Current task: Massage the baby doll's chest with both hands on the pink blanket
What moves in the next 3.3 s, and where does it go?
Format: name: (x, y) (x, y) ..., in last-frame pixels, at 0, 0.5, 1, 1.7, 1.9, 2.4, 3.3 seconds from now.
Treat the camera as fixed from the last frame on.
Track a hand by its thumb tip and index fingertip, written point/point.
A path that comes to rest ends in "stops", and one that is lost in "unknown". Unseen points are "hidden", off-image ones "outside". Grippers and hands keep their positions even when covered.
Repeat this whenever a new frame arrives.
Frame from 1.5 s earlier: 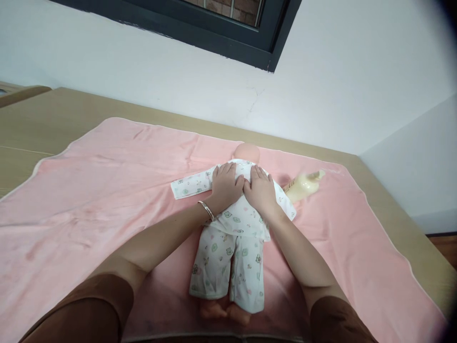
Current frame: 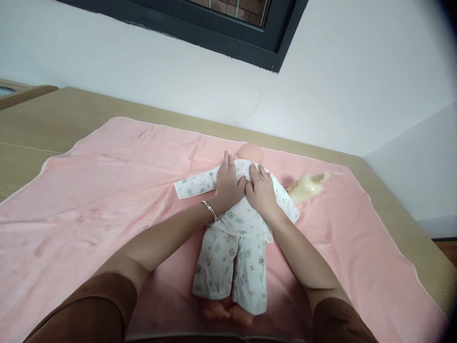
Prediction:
left hand: (241, 177)/(233, 153) (241, 178)/(233, 151) (241, 178)/(237, 156) (241, 178)/(241, 162) (241, 177)/(243, 164) (243, 176)/(244, 166) (312, 167)/(322, 177)
right hand: (249, 181)/(250, 166) (250, 180)/(252, 162) (249, 180)/(248, 167) (250, 179)/(254, 161) (265, 174)/(264, 156) (381, 164)/(363, 168) (334, 172)/(323, 185)

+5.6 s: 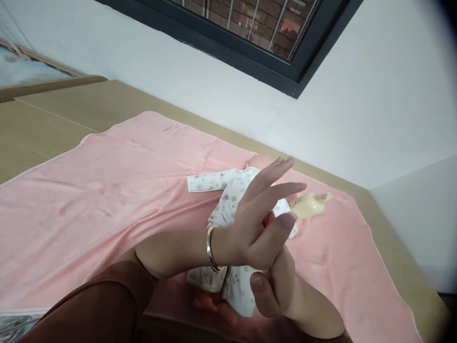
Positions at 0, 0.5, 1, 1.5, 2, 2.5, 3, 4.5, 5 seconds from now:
left hand: (297, 219)/(311, 191) (311, 239)/(323, 227) (308, 238)/(314, 231) (291, 188)/(297, 207) (277, 172)/(281, 181) (252, 240)/(263, 195) (276, 170)/(286, 177) (248, 174)/(253, 177) (245, 171)/(251, 172)

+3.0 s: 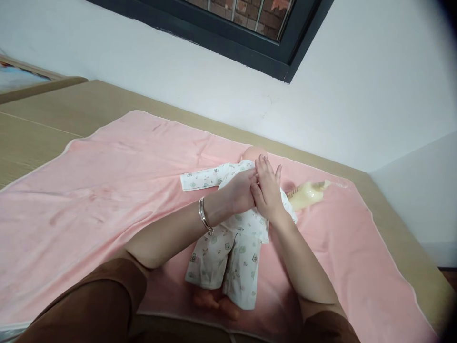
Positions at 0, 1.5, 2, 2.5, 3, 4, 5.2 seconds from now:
left hand: (268, 162)/(279, 167) (242, 167)/(247, 171) (238, 164)/(245, 165) (240, 165)/(246, 167) (245, 169)/(249, 163) (247, 174)/(251, 168) (245, 175)/(247, 166)
right hand: (253, 182)/(253, 158) (250, 183)/(256, 171) (246, 182)/(249, 169) (245, 181)/(247, 168) (241, 189)/(236, 175) (251, 180)/(257, 168) (251, 183)/(257, 169)

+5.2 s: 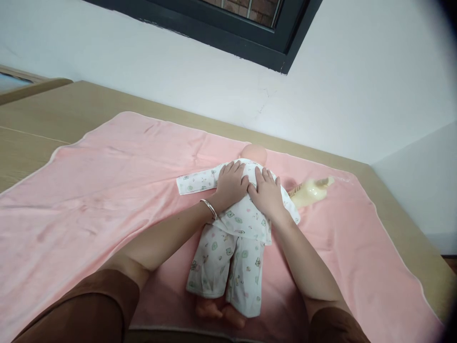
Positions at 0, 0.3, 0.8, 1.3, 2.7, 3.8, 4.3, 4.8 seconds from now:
left hand: (244, 176)/(245, 166) (245, 175)/(247, 166) (243, 177)/(243, 166) (243, 177)/(244, 166) (243, 178)/(248, 175) (243, 178)/(248, 171) stops

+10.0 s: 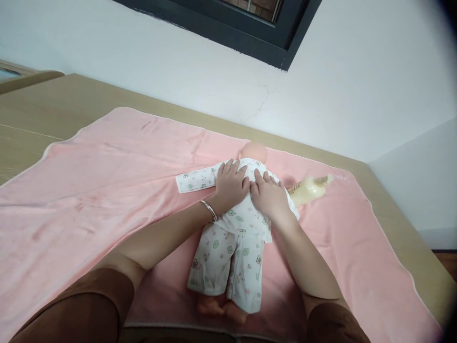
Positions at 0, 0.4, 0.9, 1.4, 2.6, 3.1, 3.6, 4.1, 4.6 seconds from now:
left hand: (245, 177)/(248, 168) (244, 178)/(250, 175) (242, 168)/(248, 163) (243, 168)/(248, 164) (265, 189)/(268, 170) (366, 203)/(369, 171) unknown

